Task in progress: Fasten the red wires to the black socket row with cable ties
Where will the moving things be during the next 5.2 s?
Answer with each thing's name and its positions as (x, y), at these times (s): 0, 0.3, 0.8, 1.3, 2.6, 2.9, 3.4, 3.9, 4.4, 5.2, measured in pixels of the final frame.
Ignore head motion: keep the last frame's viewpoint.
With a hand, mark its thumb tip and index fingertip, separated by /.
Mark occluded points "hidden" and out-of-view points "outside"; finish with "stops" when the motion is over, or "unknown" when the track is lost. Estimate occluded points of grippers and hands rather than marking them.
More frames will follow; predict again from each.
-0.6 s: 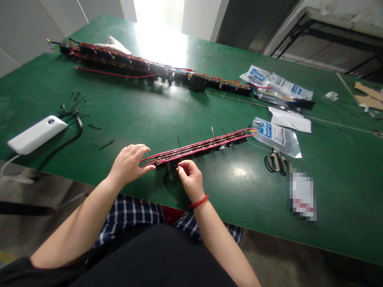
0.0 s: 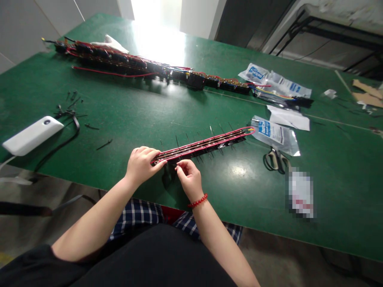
black cable tie: (176, 170) (176, 170) (175, 169) (175, 169) (175, 172) (176, 173) (180, 154) (169, 139) stops
left hand: (165, 161)/(161, 155) (166, 160)/(162, 155) (167, 150)/(164, 153) (165, 149)/(163, 151) (161, 153)/(159, 144) (161, 152)/(160, 144) (164, 153)/(162, 145) stops
right hand: (178, 166)/(177, 165) (177, 167)/(177, 165) (177, 166)/(177, 165) (177, 167)/(176, 165) (178, 166)/(177, 165) (179, 166)/(179, 164) (182, 147)/(184, 147) (171, 132)/(172, 131) (171, 136)/(170, 137) (170, 139)/(171, 137)

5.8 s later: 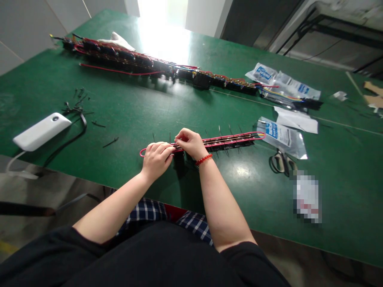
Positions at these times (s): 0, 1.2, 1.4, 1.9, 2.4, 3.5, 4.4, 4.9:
left hand: (171, 154)/(175, 149) (172, 152)/(174, 150) (172, 152)/(174, 150) (173, 154)/(175, 152) (176, 153)/(177, 152) (177, 154)/(178, 159) stops
right hand: (175, 139)/(178, 140) (175, 145)/(174, 143) (174, 145)/(174, 143) (174, 146)/(174, 144) (174, 146)/(174, 145) (177, 148)/(176, 148) stops

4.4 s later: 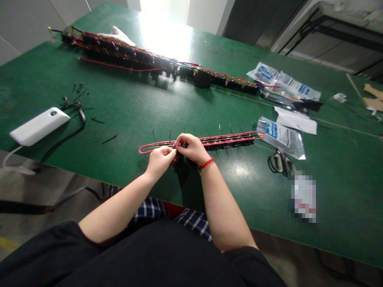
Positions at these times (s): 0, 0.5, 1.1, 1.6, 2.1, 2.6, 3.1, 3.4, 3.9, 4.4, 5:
black cable tie: (175, 147) (175, 147) (175, 147) (175, 147) (173, 146) (173, 146) (173, 145) (176, 145) (178, 143) (178, 140) (182, 139)
left hand: (177, 150)/(177, 155) (176, 151)/(177, 156) (176, 150)/(177, 155) (174, 149)/(175, 152) (175, 149)/(175, 150) (174, 148)/(175, 150) (173, 148)/(173, 146) (174, 149)/(176, 144) (174, 152)/(176, 148) (171, 154)/(174, 151) (171, 151)/(175, 147)
right hand: (178, 147)/(177, 147) (178, 146)/(177, 147) (178, 146)/(177, 148) (177, 147)/(177, 145) (174, 145)/(174, 145) (173, 145)/(174, 145) (174, 144)/(177, 144) (176, 142)/(179, 142) (178, 138)/(179, 139) (177, 138)/(179, 139) (183, 141)/(180, 143)

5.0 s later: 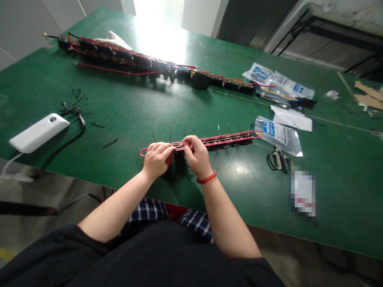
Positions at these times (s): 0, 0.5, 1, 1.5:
right hand: (184, 143)/(182, 145) (180, 152)/(172, 163) (174, 152)/(173, 161) (174, 157)/(172, 164)

